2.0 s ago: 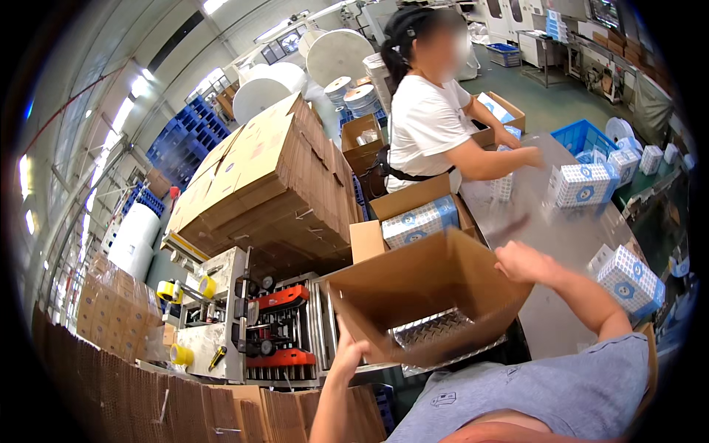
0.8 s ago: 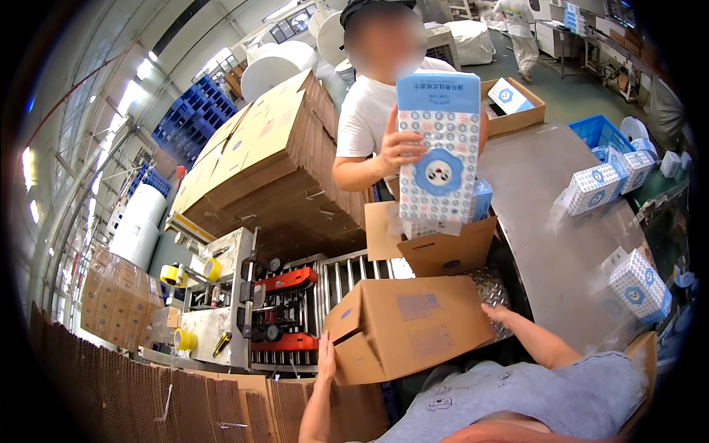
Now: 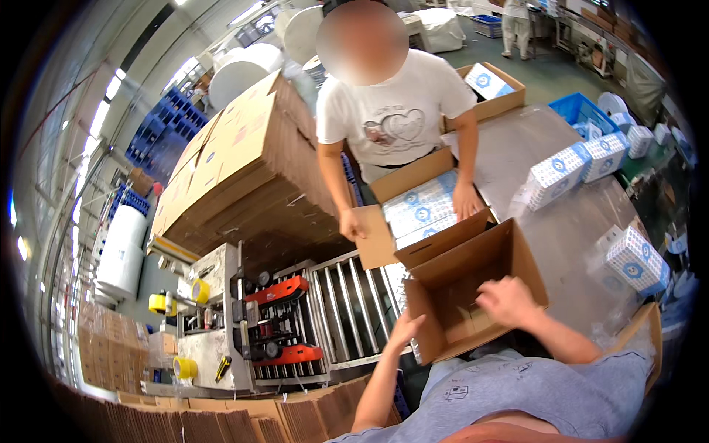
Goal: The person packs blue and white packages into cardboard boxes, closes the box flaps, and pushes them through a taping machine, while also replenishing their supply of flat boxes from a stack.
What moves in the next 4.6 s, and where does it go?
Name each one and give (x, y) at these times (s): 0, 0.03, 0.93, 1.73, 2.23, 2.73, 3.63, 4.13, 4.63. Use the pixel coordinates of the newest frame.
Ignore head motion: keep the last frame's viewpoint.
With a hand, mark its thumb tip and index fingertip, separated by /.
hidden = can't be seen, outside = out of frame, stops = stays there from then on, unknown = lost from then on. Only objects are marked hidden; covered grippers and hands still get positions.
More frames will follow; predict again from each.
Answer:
brown cardboard box: (474, 290) (471, 296) (488, 299) stops
blue and white package: (557, 175) (557, 175) (542, 183) (535, 242) (480, 320) (500, 320) (553, 276) hidden hidden
blue and white package: (604, 155) (604, 155) (603, 141) (586, 191) (475, 277) (490, 297) (490, 297) hidden hidden
blue and white package: (639, 141) (639, 141) (639, 141) (639, 141) (639, 141) (639, 141) (583, 160) (546, 252) (485, 341)
blue and white package: hidden hidden hidden (615, 142) (615, 142) (615, 142) (602, 154) (592, 187) (486, 279)
left hand: (424, 315)/(419, 305) (419, 317)/(417, 310) (529, 216)/(530, 180) (489, 290)/(472, 259) (468, 344)/(465, 328) (483, 326)/(481, 314) (531, 196)/(537, 159) (497, 305)/(486, 276) (466, 335)/(465, 317)
right hand: (486, 303)/(489, 299) (507, 290)/(510, 285) (568, 175)/(551, 139) (593, 191)/(594, 163) (477, 297)/(457, 271) (482, 283)/(473, 279) (578, 174)/(568, 146) (599, 181)/(590, 177) (486, 288)/(460, 275)

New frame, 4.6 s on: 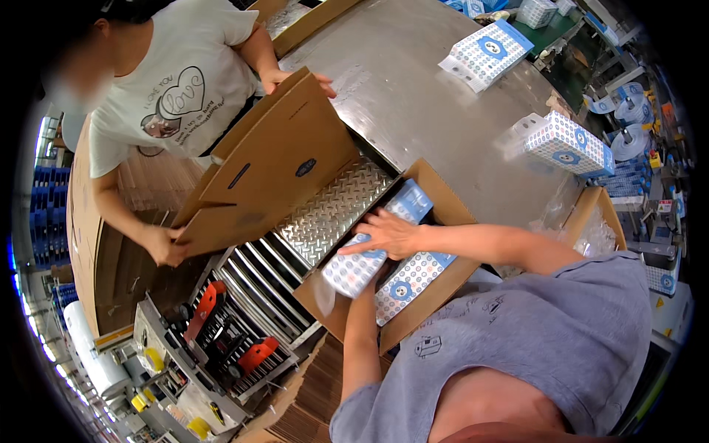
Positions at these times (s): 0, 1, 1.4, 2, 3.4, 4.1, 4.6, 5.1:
blue and white package: (377, 238) (411, 245) (411, 245) (411, 245) (411, 245) hidden hidden hidden
blue and white package: (487, 55) (487, 55) (487, 55) (487, 55) (432, 107) (388, 260) (384, 266) (387, 256)
blue and white package: (536, 11) (536, 11) (536, 11) (536, 11) (437, 32) (432, 102) (359, 241) (362, 232)
bunch of clear plastic hooks: hidden (537, 243) (539, 237) (422, 202) hidden hidden hidden hidden
left hand: (391, 277)/(381, 258) (442, 221)/(442, 217) (527, 250)/(538, 244) (437, 199)/(434, 197) (415, 107)/(394, 95) (386, 270)/(376, 241) (379, 291)/(365, 265) (382, 267)/(363, 245)
right hand: (381, 246)/(342, 251) (552, 232)/(552, 227) (543, 210)/(547, 207) (494, 192)/(487, 195) (446, 70)/(440, 32) (471, 122)/(445, 72) (368, 236)/(338, 239) (420, 232)/(406, 221)

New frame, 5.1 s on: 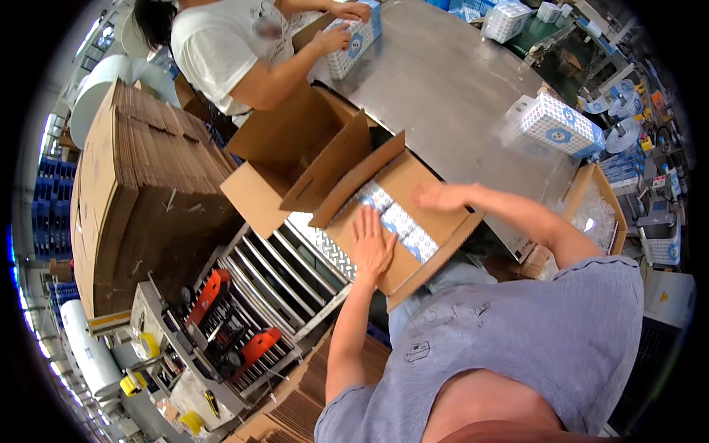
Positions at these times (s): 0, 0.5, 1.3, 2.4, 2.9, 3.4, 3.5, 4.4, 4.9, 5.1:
brown cardboard box: (397, 219) (407, 226) (378, 246) (201, 326) (218, 355) (218, 355) (218, 355) hidden hidden hidden
brown cardboard box: hidden hidden hidden hidden hidden hidden hidden hidden (100, 305) (254, 280)
left hand: (392, 233)/(375, 210) (403, 223)/(394, 209) (332, 259)/(325, 246) (229, 302)/(212, 301) (279, 361)/(281, 354) unknown
right hand: (428, 196)/(414, 189) (423, 201)/(407, 195) (426, 199)/(424, 191) (228, 280)/(232, 266) (350, 264)/(361, 265) (351, 283)/(354, 279) (359, 291)/(362, 286) (356, 317)/(356, 315) (335, 267)/(307, 231) (390, 213)/(384, 195)

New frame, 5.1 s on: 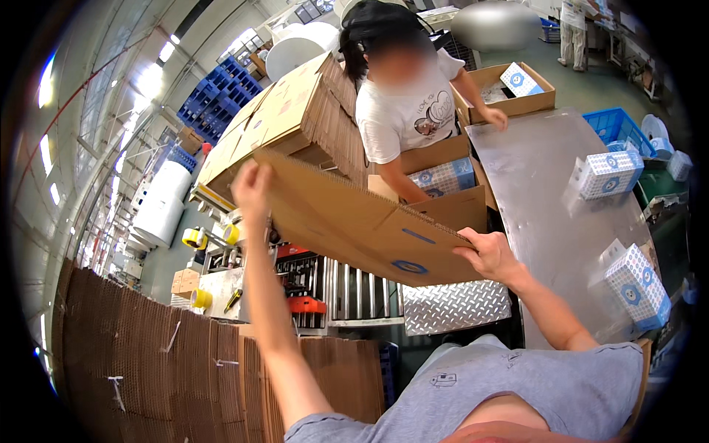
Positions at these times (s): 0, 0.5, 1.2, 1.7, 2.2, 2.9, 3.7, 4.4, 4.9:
brown cardboard box: (360, 221) (427, 249) (424, 273) (467, 274) (471, 266) (416, 274) (473, 282) (501, 261) (501, 261)
blue and white package: hidden hidden hidden hidden hidden (613, 177) (613, 177) (613, 165) (575, 197)
left hand: (277, 164)/(271, 162) (387, 231)/(371, 233) (370, 271)/(355, 246) (467, 301)/(459, 277) (461, 287)/(451, 250) (353, 298)/(371, 301) (389, 282)/(390, 279) (458, 235)/(460, 233) (556, 229)/(563, 197)
right hand: (457, 250)/(461, 237) (465, 228)/(475, 233) (474, 296)/(481, 286) (492, 274)/(480, 265) (513, 229)/(502, 233) (438, 282)/(440, 264) (541, 275)/(540, 274) (614, 181)/(627, 165) (583, 227)/(579, 194)

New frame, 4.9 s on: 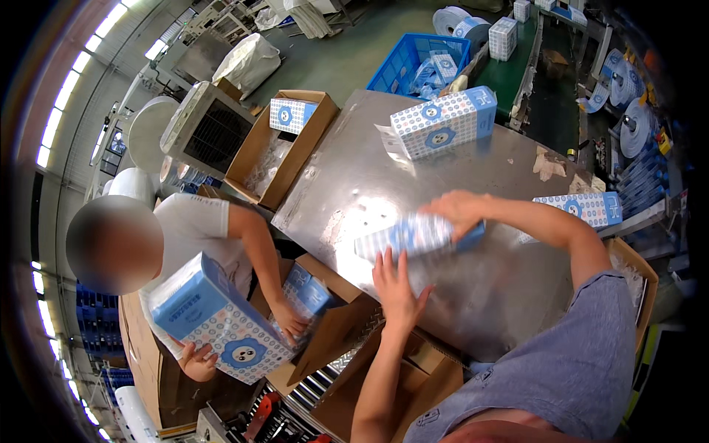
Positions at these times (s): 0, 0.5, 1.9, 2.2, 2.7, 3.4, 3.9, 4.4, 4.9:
blue and white package: (419, 235) (369, 299) (426, 371) (421, 383) (421, 383) hidden hidden hidden hidden
blue and white package: (443, 122) (426, 162) (398, 365) (401, 369) (401, 369) hidden hidden hidden hidden
blue and white package: (503, 39) (503, 39) (503, 39) (445, 147) (424, 268) (349, 398) (406, 392) (428, 387) (414, 387)
blue and white package: hidden hidden (498, 67) (498, 67) (498, 67) (430, 224) (337, 425) (397, 352) (397, 365)
left hand: (425, 286)/(405, 256) (376, 322)/(345, 280) (426, 379)/(416, 365) (417, 383)/(417, 371) (430, 283)/(402, 241) (354, 412)/(336, 387) (408, 378)/(399, 362) (405, 372)/(394, 360) (389, 347)/(389, 347)
right hand: (452, 240)/(421, 208) (427, 170)/(413, 129) (414, 365)/(408, 362) (405, 158)/(390, 147) (412, 225)/(396, 210) (431, 223)/(418, 180) (390, 391)/(343, 387) (394, 352)/(372, 357) (506, 333)/(504, 327)

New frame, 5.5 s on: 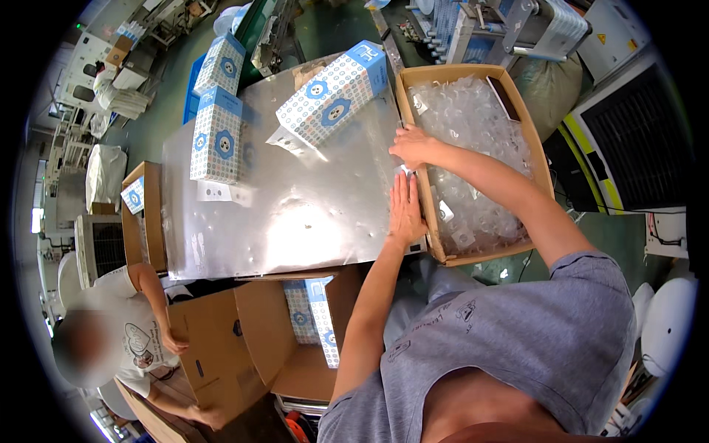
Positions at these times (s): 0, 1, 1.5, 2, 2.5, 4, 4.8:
blue and white package: (217, 135) (217, 135) (217, 135) (215, 206) (238, 217) (316, 349) (304, 332)
blue and white package: (219, 64) (219, 64) (219, 64) (219, 64) (187, 118) (182, 351) (279, 331)
bunch of clear plastic hooks: (405, 168) (271, 317) (291, 339) (296, 330) hidden hidden hidden
left hand: (419, 212)/(409, 177) (269, 318)/(256, 306) (284, 345)/(283, 342) (311, 332)/(303, 337) (252, 224)/(222, 199) (330, 326)/(310, 321) (327, 376)/(305, 375)
right hand: (410, 160)/(399, 156) (275, 280)/(272, 279) (257, 317)/(253, 321) (220, 206)/(192, 212) (210, 128)/(190, 130) (202, 307)/(185, 304) (253, 269)/(254, 267)

